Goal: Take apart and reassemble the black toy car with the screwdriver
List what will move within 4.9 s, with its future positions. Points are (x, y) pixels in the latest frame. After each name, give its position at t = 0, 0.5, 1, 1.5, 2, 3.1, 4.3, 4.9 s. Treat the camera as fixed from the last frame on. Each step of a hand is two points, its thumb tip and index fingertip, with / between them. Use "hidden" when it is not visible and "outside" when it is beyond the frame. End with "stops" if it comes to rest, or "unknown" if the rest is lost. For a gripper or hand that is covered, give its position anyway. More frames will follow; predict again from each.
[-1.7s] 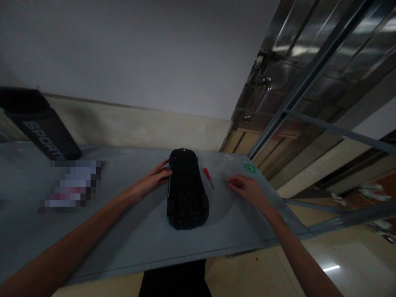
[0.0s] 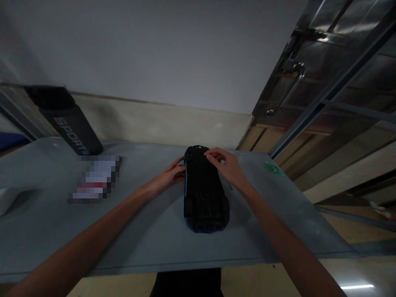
small red-handled screwdriver: (230, 183) (229, 178) (230, 162) (231, 161) (232, 158) (232, 161) (232, 166) (233, 164)
right hand: (206, 156)/(203, 157) (219, 171)/(217, 170) (229, 158)/(227, 154) (228, 159)/(226, 154) (229, 158)/(227, 153) (221, 160)/(219, 156) stops

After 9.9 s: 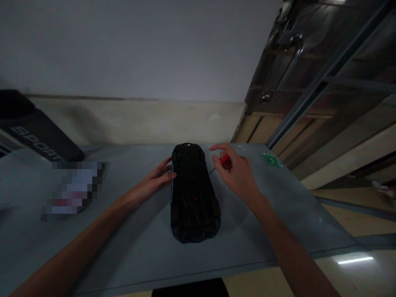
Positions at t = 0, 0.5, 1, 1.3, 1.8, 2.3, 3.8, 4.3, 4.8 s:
small red-handled screwdriver: (222, 161) (220, 149) (184, 163) (179, 162) (177, 165) (183, 167) hidden hidden hidden
right hand: (212, 158)/(207, 152) (223, 142)/(222, 152) (173, 162)/(180, 168) (165, 165)/(174, 171) (168, 172)/(172, 174) (175, 173)/(178, 176) (166, 181)/(160, 181) (170, 175)/(161, 176) (170, 168)/(162, 171)

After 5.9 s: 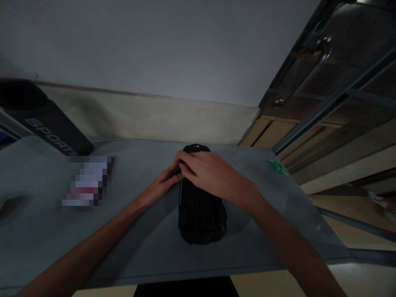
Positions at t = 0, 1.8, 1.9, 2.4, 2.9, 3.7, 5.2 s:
small red-handled screwdriver: (186, 167) hidden hidden (183, 172) (184, 168) hidden (223, 176)
right hand: (181, 166)/(177, 167) (175, 169)/(174, 168) (175, 171)/(172, 169) (176, 172)/(173, 169) (177, 168)/(175, 168) (180, 166)/(177, 163) (219, 168)/(216, 165)

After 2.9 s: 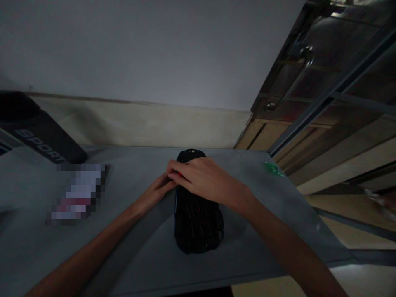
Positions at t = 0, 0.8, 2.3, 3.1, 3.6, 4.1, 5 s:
small red-handled screwdriver: (179, 174) hidden (220, 180) stops
left hand: (181, 179)/(185, 174) (182, 179)/(185, 170) (181, 178)/(179, 161) (176, 180)/(177, 175) (175, 179)/(177, 178) stops
right hand: (171, 175)/(170, 174) (174, 172)/(172, 169) (215, 173)/(212, 170) (216, 169)/(212, 168) stops

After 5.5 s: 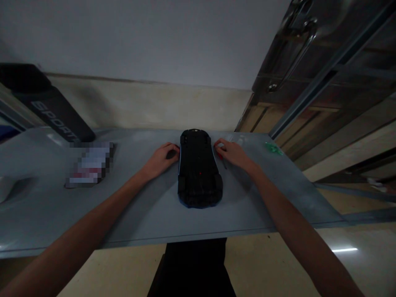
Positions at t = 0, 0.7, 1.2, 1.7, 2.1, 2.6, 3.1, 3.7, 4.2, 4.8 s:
small red-handled screwdriver: (222, 159) (222, 159) (222, 159) (222, 159) (222, 159) (222, 159) (222, 159) (222, 159) (222, 159) (223, 144)
left hand: (179, 156)/(179, 156) (179, 157)/(180, 156) (179, 158)/(180, 156) (178, 158)/(180, 156) (178, 157)/(180, 156) (178, 157)/(180, 156) (178, 157)/(180, 155) (178, 157)/(180, 155) (170, 145)/(174, 146) (181, 154)/(176, 137)
right hand: (217, 148)/(213, 148) (217, 148)/(213, 148) (215, 149)/(213, 149) (214, 151)/(213, 149) (214, 150)/(213, 149) (214, 151)/(213, 149) (214, 151)/(213, 149) (214, 151)/(213, 149) (214, 153)/(213, 150) (220, 141)/(218, 137)

